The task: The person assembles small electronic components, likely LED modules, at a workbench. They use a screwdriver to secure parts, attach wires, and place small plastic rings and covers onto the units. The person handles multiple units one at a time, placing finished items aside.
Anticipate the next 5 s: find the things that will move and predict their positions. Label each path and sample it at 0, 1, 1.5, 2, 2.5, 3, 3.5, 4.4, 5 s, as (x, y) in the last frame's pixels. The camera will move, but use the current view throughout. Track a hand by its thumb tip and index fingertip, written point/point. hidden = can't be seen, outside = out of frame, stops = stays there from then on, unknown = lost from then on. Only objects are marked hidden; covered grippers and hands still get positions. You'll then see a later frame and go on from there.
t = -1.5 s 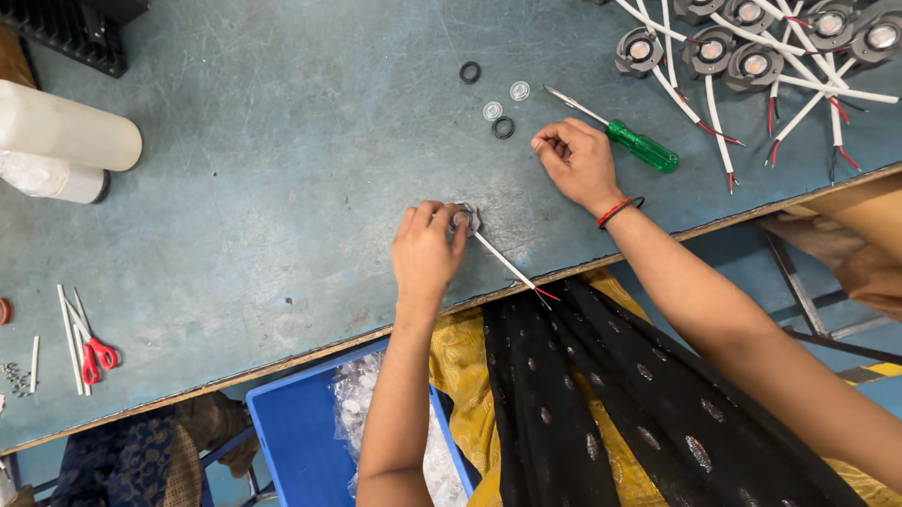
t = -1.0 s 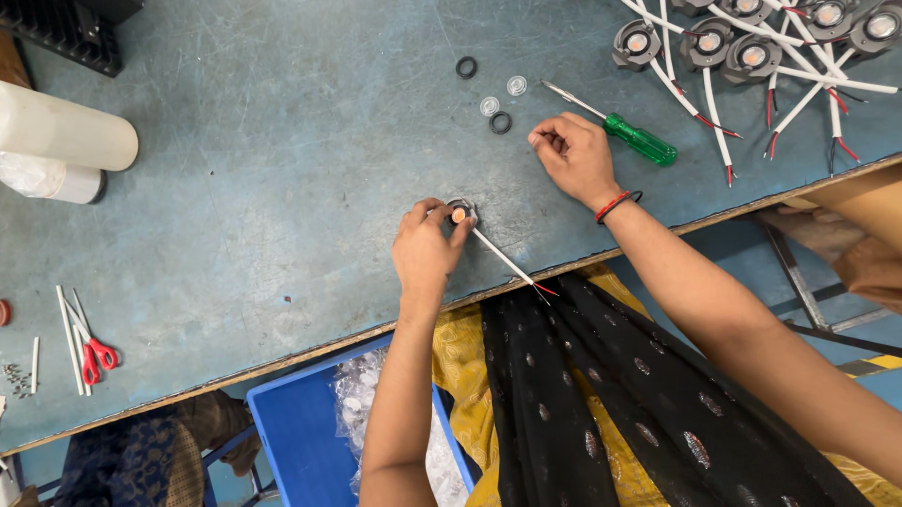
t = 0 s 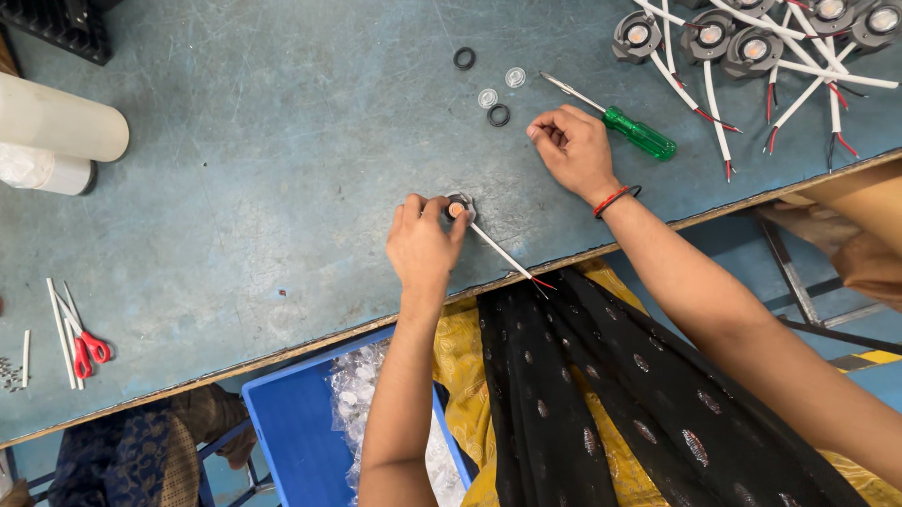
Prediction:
right hand: (532, 129)/(536, 128) (530, 129)/(535, 128) (530, 130)/(534, 128) (530, 130)/(534, 129) (529, 130)/(531, 129) (529, 129)/(533, 127) (527, 128)/(531, 127) (497, 187)/(498, 153) (465, 228)/(456, 191)

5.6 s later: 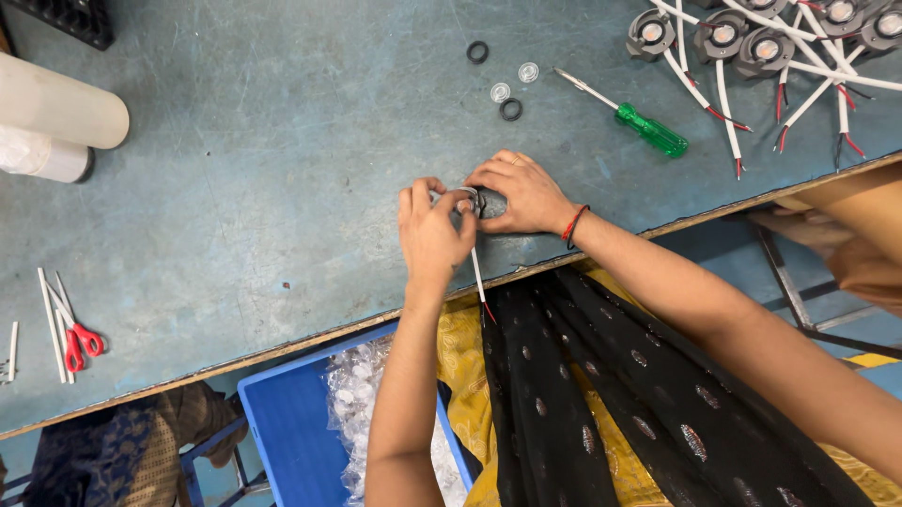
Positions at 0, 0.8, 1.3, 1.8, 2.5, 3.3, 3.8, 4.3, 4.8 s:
green-handled screwdriver: (626, 114) (626, 114) (626, 114) (626, 114) (626, 114) (626, 114) (626, 114) (626, 114) (639, 93)
left hand: (465, 208)/(466, 195) (469, 214)/(466, 195) (471, 214)/(461, 200) (473, 217)/(472, 202) (414, 263)/(389, 250) (423, 254)/(387, 239) (421, 248)/(382, 230) (425, 234)/(394, 202) (501, 222)/(473, 150)
right hand: (478, 222)/(470, 186) (478, 224)/(472, 187) (474, 225)/(471, 188) (474, 228)/(471, 190) (481, 220)/(472, 174) (489, 201)/(484, 167) (489, 201)/(489, 180) (505, 206)/(504, 187) (634, 113)/(652, 79)

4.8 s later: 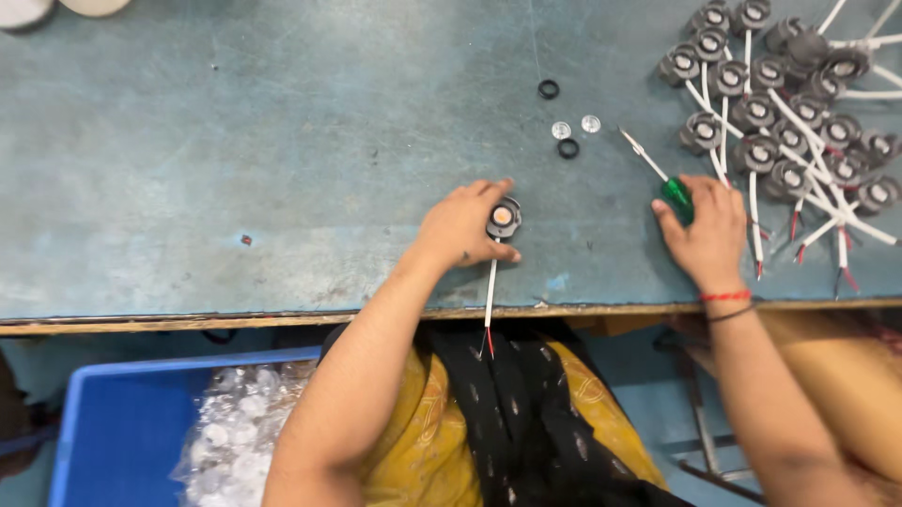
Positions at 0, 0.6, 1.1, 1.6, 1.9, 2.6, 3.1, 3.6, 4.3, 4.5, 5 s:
grey LED module with white cable: (503, 217) (430, 112) (386, 127) (391, 65) (374, 116) (418, 125) (381, 120) (385, 122) (389, 125) (386, 126) (458, 98)
green-handled screwdriver: (671, 186) (593, 138) (507, 118) (470, 166) (460, 188) (464, 189) (458, 198) (459, 198) (460, 199) (459, 198) (473, 185)
left hand: (511, 261)/(506, 181) (451, 125)/(437, 93) (383, 115)/(364, 102) (350, 27)/(379, 25) (338, 83)/(368, 80) (385, 86)/(420, 99) (337, 82)/(375, 88) (342, 84)/(380, 95) (345, 86)/(382, 98) (346, 89)/(380, 100) (422, 64)/(450, 78)
right hand: (659, 204)/(684, 179) (594, 149)/(581, 144) (485, 127)/(493, 133) (453, 182)/(465, 183) (447, 206)/(456, 203) (451, 204)/(454, 202) (445, 213)/(445, 198) (445, 210)/(449, 205) (446, 209)/(450, 206) (446, 208)/(451, 204) (463, 194)/(461, 199)

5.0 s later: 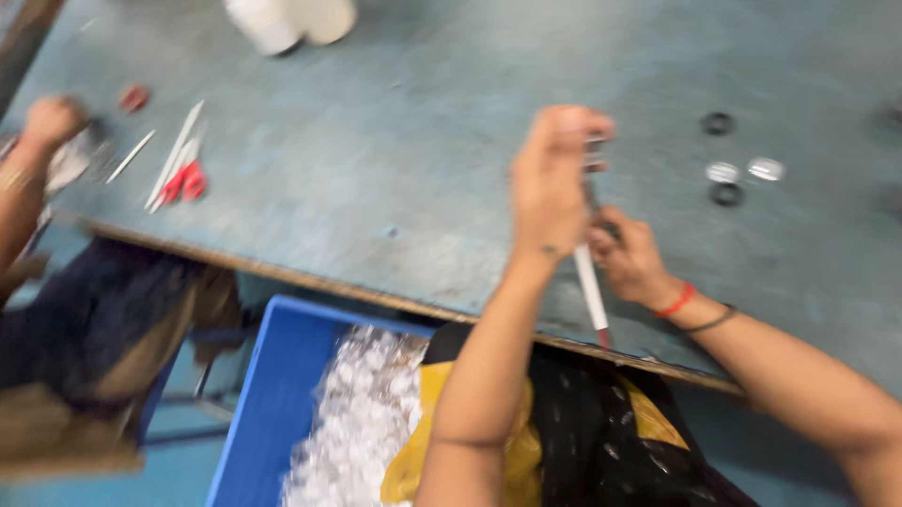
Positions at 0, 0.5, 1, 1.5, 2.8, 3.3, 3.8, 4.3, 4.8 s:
grey LED module with white cable: (592, 158) (575, 147) (530, 166) (520, 169) (572, 184) (557, 188) (562, 173) (518, 167) (526, 167)
green-handled screwdriver: (603, 223) (619, 216) (579, 244) (577, 242) (573, 243) (569, 246) (574, 236) stops
left hand: (564, 120)/(593, 128) (536, 101)/(582, 109) (495, 122)/(537, 135) (486, 126)/(525, 139) (553, 120)/(585, 160) (534, 126)/(575, 159) (547, 115)/(584, 151) (477, 132)/(521, 137) (491, 132)/(532, 137)
right hand: (591, 230)/(588, 233) (597, 219)/(595, 221) (559, 252)/(572, 253) (554, 248)/(572, 247) (550, 244)/(568, 258) (547, 242)/(567, 262) (552, 234)/(572, 253) (556, 229)/(577, 241) (549, 237)/(567, 242)

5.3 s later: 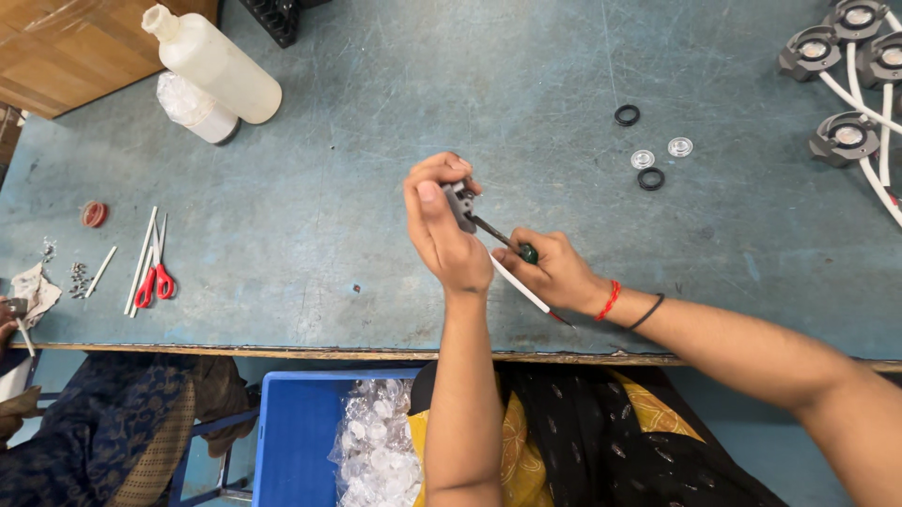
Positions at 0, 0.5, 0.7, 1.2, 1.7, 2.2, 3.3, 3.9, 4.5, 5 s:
grey LED module with white cable: (459, 206) (476, 199) (513, 217) (497, 213) (424, 222) (428, 239) (519, 186) (505, 182) (464, 226) (442, 247)
green-handled screwdriver: (520, 249) (525, 243) (536, 248) (533, 230) (540, 190) (544, 199) (552, 191) (552, 191) (544, 193) (539, 196)
left hand: (424, 191)/(459, 178) (449, 172)/(475, 159) (481, 189)/(499, 173) (471, 187)/(493, 179) (375, 208)/(409, 200) (369, 223)/(409, 234) (492, 153)/(502, 154) (468, 153)/(485, 153) (424, 208)/(465, 192) (405, 231)/(435, 211)
right hand: (500, 254)/(520, 262) (507, 246)/(527, 256) (515, 252)/(521, 252) (516, 235)/(524, 245) (533, 203)/(542, 186) (550, 208)/(547, 192) (543, 214)/(545, 234) (537, 212)/(542, 236) (555, 199)/(564, 182) (556, 215)/(547, 205)

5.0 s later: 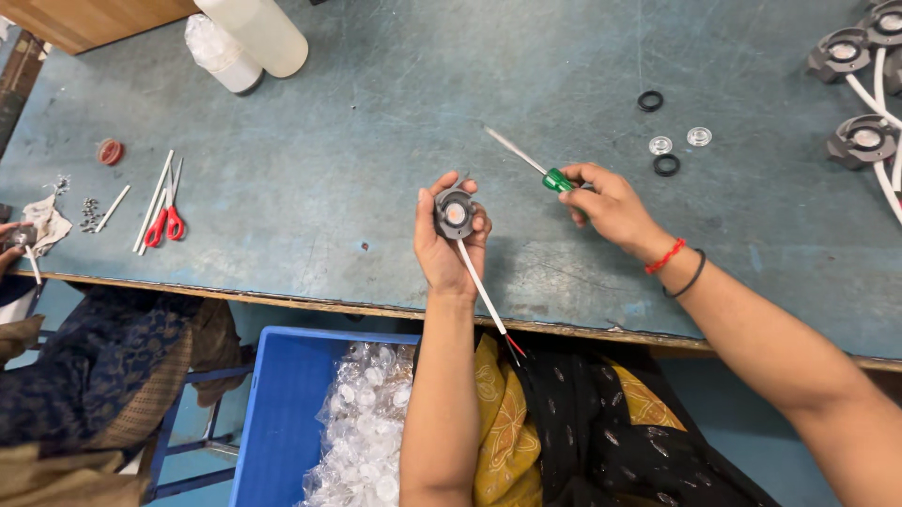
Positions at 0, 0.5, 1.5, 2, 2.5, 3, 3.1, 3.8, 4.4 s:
grey LED module with white cable: (454, 214) (444, 217) (455, 203) (517, 116) (488, 147) (478, 165) (477, 168) (487, 179) (526, 175)
green-handled screwdriver: (552, 177) (541, 229) (540, 224) (584, 190) (573, 207) (559, 224) (557, 224) (551, 223) (547, 238)
left hand: (420, 194)/(451, 178) (404, 199)/(443, 186) (417, 193)/(444, 178) (466, 93)/(507, 86) (443, 129)/(485, 116) (434, 143)/(474, 136) (436, 142)/(473, 137) (467, 138)/(492, 150) (510, 135)/(529, 150)
right hand: (567, 196)/(560, 187) (529, 244)/(535, 228) (532, 236)/(535, 220) (564, 198)/(568, 195) (554, 215)/(561, 212) (537, 235)/(563, 238) (535, 234)/(563, 239) (527, 224)/(552, 230) (522, 237)/(525, 238)

